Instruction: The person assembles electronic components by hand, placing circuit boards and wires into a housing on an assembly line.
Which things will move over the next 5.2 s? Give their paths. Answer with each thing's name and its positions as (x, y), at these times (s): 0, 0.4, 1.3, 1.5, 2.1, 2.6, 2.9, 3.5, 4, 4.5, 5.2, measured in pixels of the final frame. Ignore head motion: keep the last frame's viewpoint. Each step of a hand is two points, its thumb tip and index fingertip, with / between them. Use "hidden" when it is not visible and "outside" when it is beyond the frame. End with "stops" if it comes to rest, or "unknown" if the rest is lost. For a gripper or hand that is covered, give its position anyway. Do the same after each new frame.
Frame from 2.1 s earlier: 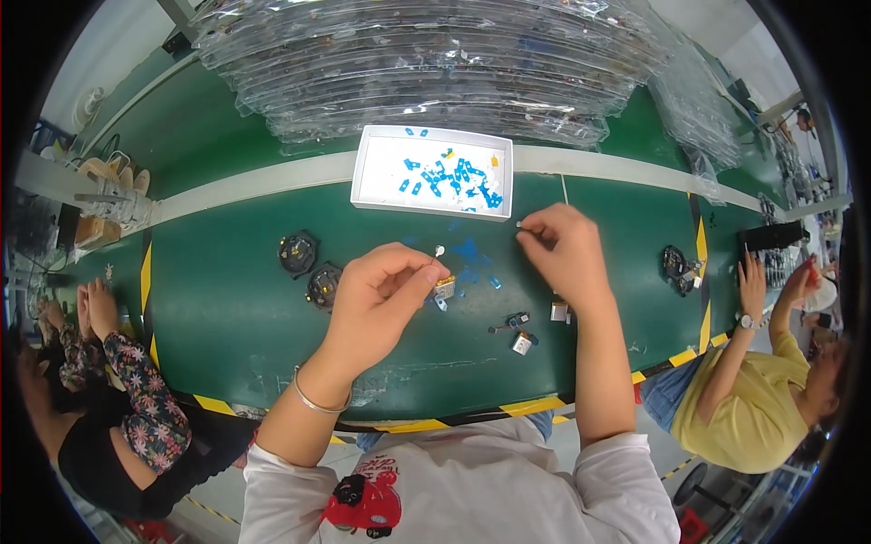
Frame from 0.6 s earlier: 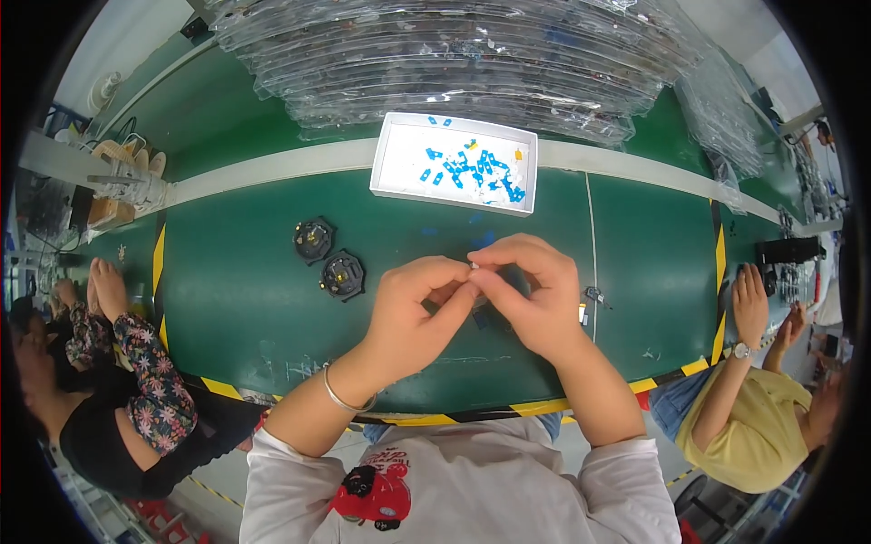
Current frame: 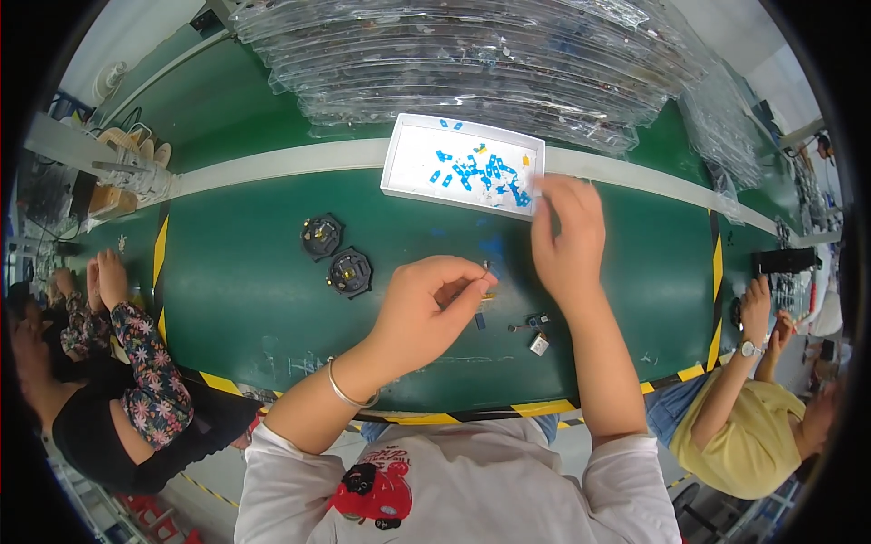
round black watch housing: (323, 237) (323, 237) (323, 237) (323, 237) (319, 231) (411, 232) (477, 279) (473, 283) (448, 283) (426, 273) (471, 289)
small circuit board with battery and wires: (485, 296) (480, 277) (469, 267) (475, 253) (522, 259) (534, 273) (530, 290) (514, 297) hidden hidden (506, 288)
left hand: (480, 290)/(486, 279) (476, 274)/(483, 252) (453, 258)/(468, 250) (464, 259)/(482, 241) (340, 234)/(329, 196) (409, 225)/(414, 210) (476, 285)/(490, 252) (472, 291)/(490, 257) (447, 280)/(463, 266) (417, 254)/(425, 255) (454, 269)/(479, 267)
right hand: (538, 209)/(537, 197) (497, 276)/(492, 264) (559, 202)/(558, 190) (542, 208)/(536, 184) (517, 260)/(519, 251) (519, 272)/(523, 266) (515, 281)/(522, 278) (502, 283)/(506, 280) (471, 309)/(481, 295) (463, 292)/(471, 263) (509, 281)/(500, 272)

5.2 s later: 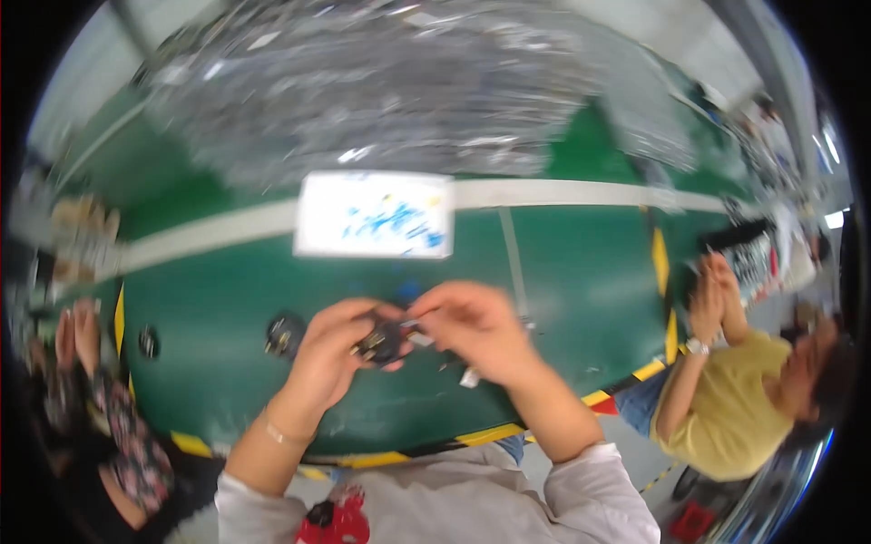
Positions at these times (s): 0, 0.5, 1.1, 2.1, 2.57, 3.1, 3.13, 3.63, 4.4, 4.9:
round black watch housing: (380, 340) (378, 350) (365, 349) (362, 350) (366, 352) (378, 347) (381, 346) (383, 344) (387, 342) (378, 338)
small circuit board with battery and wires: (418, 332) (426, 312) (371, 305) (360, 307) (363, 312) (381, 302) (379, 297) (396, 295) (398, 300) (383, 296)
left hand: (365, 322)/(391, 315) (392, 337)/(403, 324) (382, 324)/(389, 312) (376, 313)/(381, 316) (380, 319)/(385, 323) (381, 327)/(392, 312) (383, 330)/(394, 310) (385, 347)/(394, 307) (394, 349)/(396, 308) (376, 318)/(388, 309)
right hand: (420, 324)/(409, 317) (436, 307)/(418, 308) (406, 332)/(403, 326) (450, 299)/(442, 297) (437, 304)/(437, 302) (415, 327)/(414, 316) (420, 324)/(419, 311) (412, 335)/(407, 326) (409, 332)/(412, 328) (437, 318)/(428, 310)

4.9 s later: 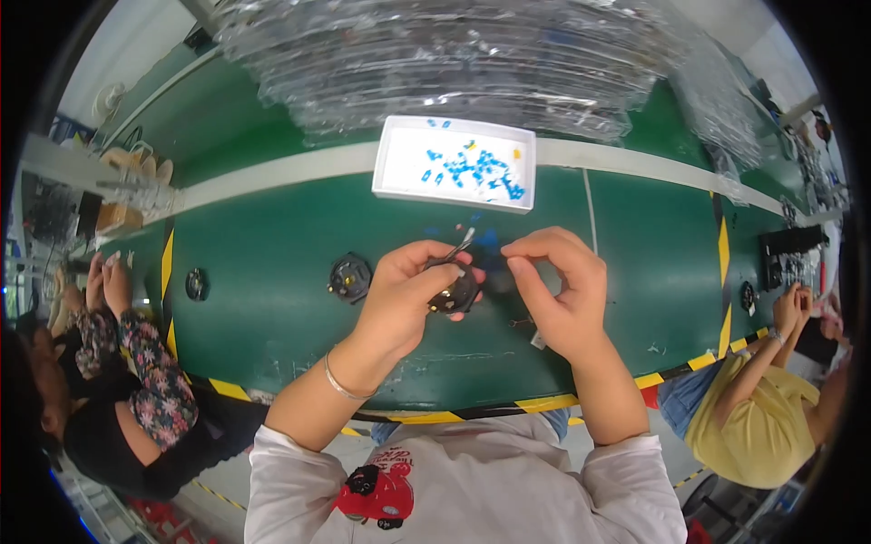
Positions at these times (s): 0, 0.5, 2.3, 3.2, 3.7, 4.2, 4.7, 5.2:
round black watch housing: (453, 287) (440, 298) (691, 221) stops
small circuit board with battery and wires: (461, 245) (460, 256) (681, 233) stops
small circuit board with battery and wires: (535, 335) (535, 335) (493, 276) (484, 310) (483, 321) (478, 311) (482, 313) (473, 287)
left hand: (450, 268)/(464, 260) (448, 278)/(457, 269) (487, 320)/(489, 313) (479, 298)/(483, 297) (486, 298)/(491, 304) (481, 289)/(487, 296) (483, 294)/(488, 296) (464, 267)/(468, 274)

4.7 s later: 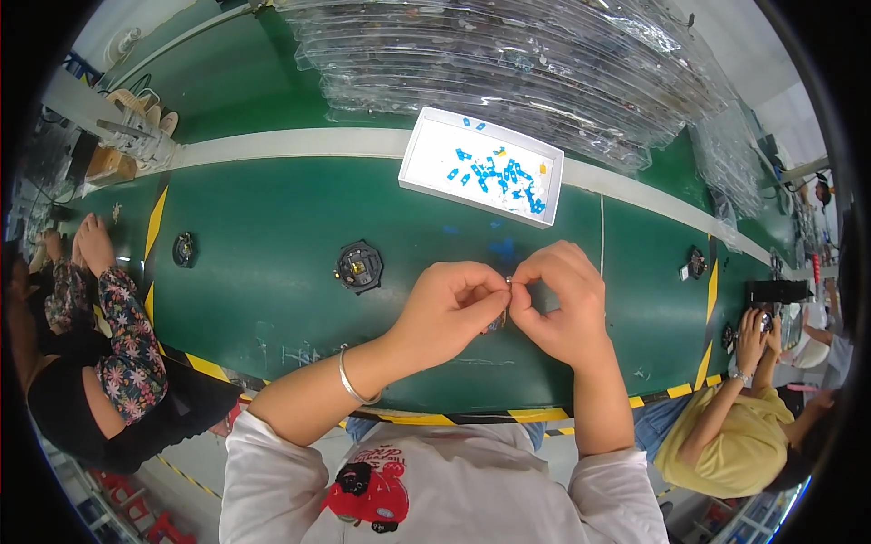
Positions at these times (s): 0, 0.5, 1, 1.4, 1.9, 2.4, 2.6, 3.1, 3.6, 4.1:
round black watch housing: (359, 267) (359, 267) (359, 267) (359, 267) (359, 267) (363, 261) (414, 270) (475, 272) (491, 280) (490, 284)
small circuit board with battery and wires: (498, 317) (496, 290) (495, 300) (495, 292) (495, 283) (528, 268) (534, 266) (543, 287) (538, 297) (535, 299)
left hand: (506, 298)/(510, 301) (492, 268)/(494, 276) (490, 274)/(489, 284) unknown
right hand: (524, 282)/(524, 276) (544, 262)/(534, 249) (580, 228)/(577, 214) (570, 216)/(570, 206) (496, 292)/(502, 269) (531, 275)/(533, 262) (531, 272)/(534, 260) (533, 288)/(536, 280) (521, 291)/(529, 284) (519, 291)/(528, 283)

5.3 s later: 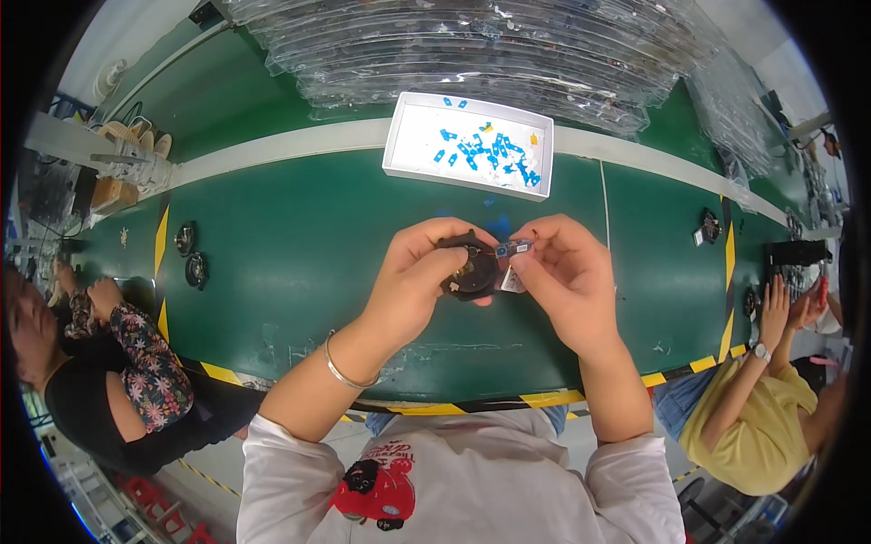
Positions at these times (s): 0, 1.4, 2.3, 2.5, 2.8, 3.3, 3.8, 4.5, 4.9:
round black watch housing: (467, 267) (471, 275) (473, 274) (469, 281) stops
small circuit board with battery and wires: (513, 262) (484, 247) (463, 228) (469, 236) stops
left hand: (466, 246)/(486, 241) (455, 259)/(467, 247) (472, 246)/(476, 239) (478, 255)/(484, 252) (479, 248)/(484, 245) (488, 262)/(494, 255) (487, 255)/(491, 256) (482, 252)/(486, 244) (486, 260)/(490, 251)
right hand: (515, 264)/(519, 238) (507, 247)/(509, 238) (503, 268)/(505, 260) (507, 270)/(509, 264) (507, 273)/(508, 265) (518, 273)/(520, 265) (512, 256)/(512, 228) (509, 263)/(507, 259) (515, 266)/(517, 261)

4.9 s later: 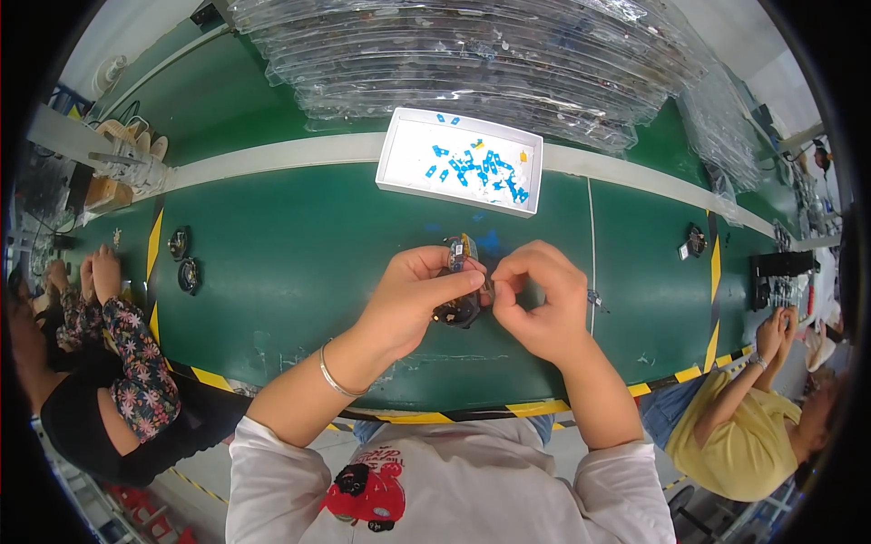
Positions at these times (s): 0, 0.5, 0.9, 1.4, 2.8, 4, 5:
round black watch housing: (457, 301) (453, 289) (459, 296) (476, 295) (460, 291) (698, 292) (698, 292)
small circuit board with battery and wires: (460, 252) (453, 243) (466, 246) (501, 256) (472, 250) (710, 309) (710, 309)
small circuit board with battery and wires: (593, 299) (593, 299) (593, 299) (593, 299) (593, 299) (575, 300) (482, 301)
round black watch housing: (189, 276) (189, 276) (189, 276) (189, 276) (189, 276) (286, 267) (284, 265)
round black watch housing: (178, 242) (178, 242) (178, 242) (178, 242) (178, 242) (326, 213) (344, 205)
left hand: (473, 277)/(478, 269) (467, 264)/(468, 265) (467, 268)/(481, 261) (474, 295)/(491, 259) (470, 277)/(480, 264) (358, 260)/(354, 226) (470, 280)/(486, 282)
right hand: (502, 284)/(503, 278) (547, 259)/(539, 246) (503, 281)/(503, 271) (496, 294)/(505, 281) (512, 265)/(504, 255) (597, 302)/(604, 290) (507, 282)/(498, 264)

